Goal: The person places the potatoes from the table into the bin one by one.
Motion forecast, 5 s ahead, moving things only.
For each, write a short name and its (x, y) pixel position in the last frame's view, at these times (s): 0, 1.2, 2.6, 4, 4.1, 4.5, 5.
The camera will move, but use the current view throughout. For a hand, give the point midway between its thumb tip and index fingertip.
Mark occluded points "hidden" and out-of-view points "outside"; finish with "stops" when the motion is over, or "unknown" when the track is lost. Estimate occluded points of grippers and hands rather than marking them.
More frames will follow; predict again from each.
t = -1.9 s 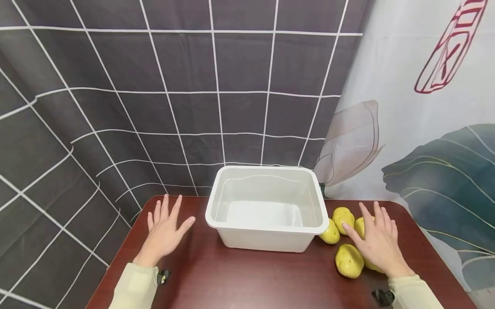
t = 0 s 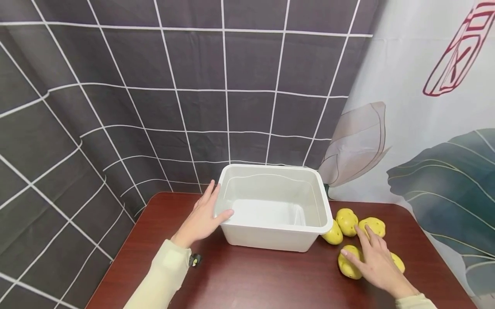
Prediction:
yellow potato: (350, 262) (350, 262) (347, 259) (348, 253) (349, 252) (352, 249) (356, 245)
right hand: (354, 240) (346, 254) (349, 262) (351, 253) (351, 253) (355, 250) (359, 245)

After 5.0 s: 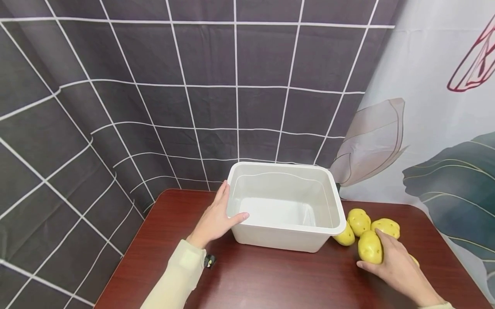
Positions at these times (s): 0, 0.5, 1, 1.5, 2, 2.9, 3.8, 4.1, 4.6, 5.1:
yellow potato: (370, 247) (370, 244) (372, 240) (372, 236) (374, 233) (374, 227) (372, 221) (368, 220) (362, 217) (356, 212)
right hand: (372, 247) (372, 244) (372, 241) (373, 236) (375, 233) (375, 226) (371, 220) (369, 218) (362, 216) (356, 211)

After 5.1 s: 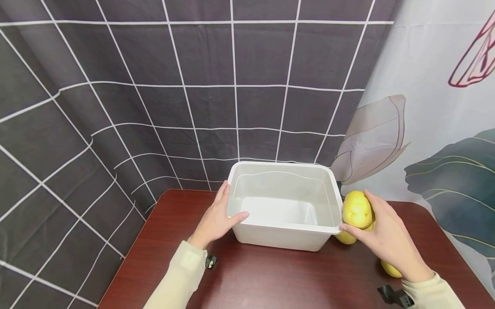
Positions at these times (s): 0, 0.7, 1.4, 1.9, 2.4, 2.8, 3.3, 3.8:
yellow potato: (357, 210) (350, 206) (344, 202) (338, 202) (333, 201) (331, 202) (326, 202) (323, 201)
right hand: (357, 209) (350, 204) (342, 201) (337, 200) (332, 200) (329, 201) (325, 201) (321, 202)

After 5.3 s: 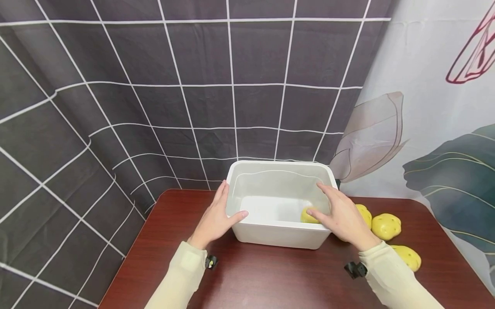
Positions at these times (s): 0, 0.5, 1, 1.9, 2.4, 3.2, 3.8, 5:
right hand: (316, 198) (319, 198) (328, 193) (350, 195) (362, 200) (371, 208) (379, 218) (390, 232)

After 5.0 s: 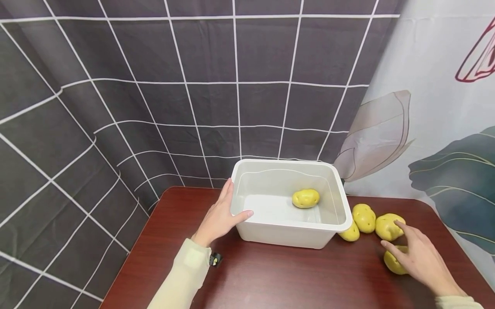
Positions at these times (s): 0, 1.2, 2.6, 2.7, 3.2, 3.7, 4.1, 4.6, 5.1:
yellow potato: (398, 260) (398, 260) (396, 256) (396, 256) (396, 256) (396, 257) (396, 254) (396, 251) (394, 246)
right hand: (394, 233) (402, 245) (403, 254) (403, 254) (403, 254) (404, 254) (403, 251) (401, 247) (399, 243)

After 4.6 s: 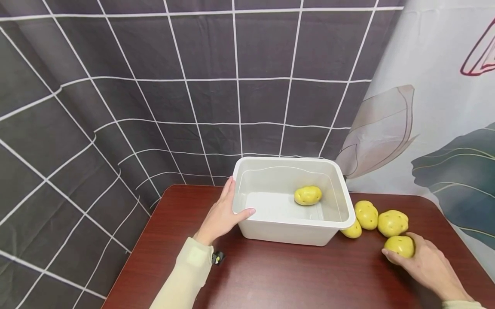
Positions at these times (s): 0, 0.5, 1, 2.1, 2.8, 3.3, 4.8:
yellow potato: (400, 248) (399, 244) (399, 241) (398, 234) (394, 228) (392, 225) (387, 217)
right hand: (404, 244) (402, 239) (403, 237) (399, 229) (395, 224) (393, 220) (389, 210)

